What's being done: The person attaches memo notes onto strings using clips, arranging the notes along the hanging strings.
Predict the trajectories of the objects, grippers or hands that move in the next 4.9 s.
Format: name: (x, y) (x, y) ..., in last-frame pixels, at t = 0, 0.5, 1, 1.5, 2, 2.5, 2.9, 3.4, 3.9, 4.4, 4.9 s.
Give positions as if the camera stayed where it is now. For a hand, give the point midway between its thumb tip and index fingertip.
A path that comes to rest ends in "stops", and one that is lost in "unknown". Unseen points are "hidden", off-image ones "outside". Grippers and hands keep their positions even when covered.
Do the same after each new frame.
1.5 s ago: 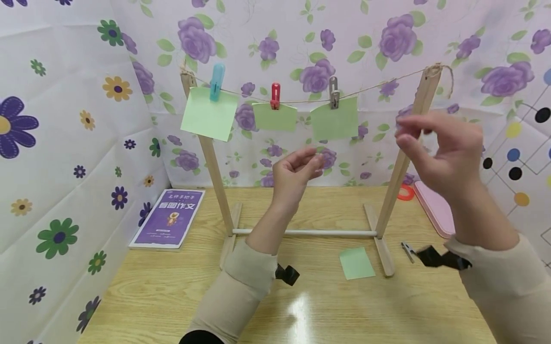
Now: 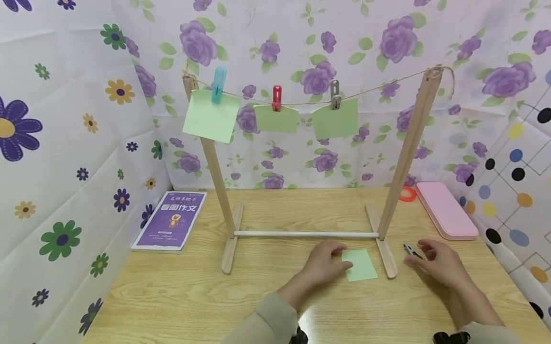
light green memo note: (359, 265) (357, 264) (346, 249) (343, 229) (341, 205) (354, 183) (370, 165) (384, 140) (385, 136) (386, 131) (385, 124)
gray clothespin clip: (413, 252) (413, 254) (417, 250) (430, 229) (436, 203) (429, 173) (425, 139) (414, 78) (403, 76) (402, 79) (400, 84)
left hand: (344, 254) (343, 262) (333, 255) (329, 229) (324, 208) (333, 191) (347, 178) (358, 159) (360, 155) (361, 151) (361, 145)
right hand: (404, 248) (405, 258) (411, 251) (427, 230) (437, 203) (433, 171) (431, 135) (422, 64) (405, 56) (403, 63) (401, 67)

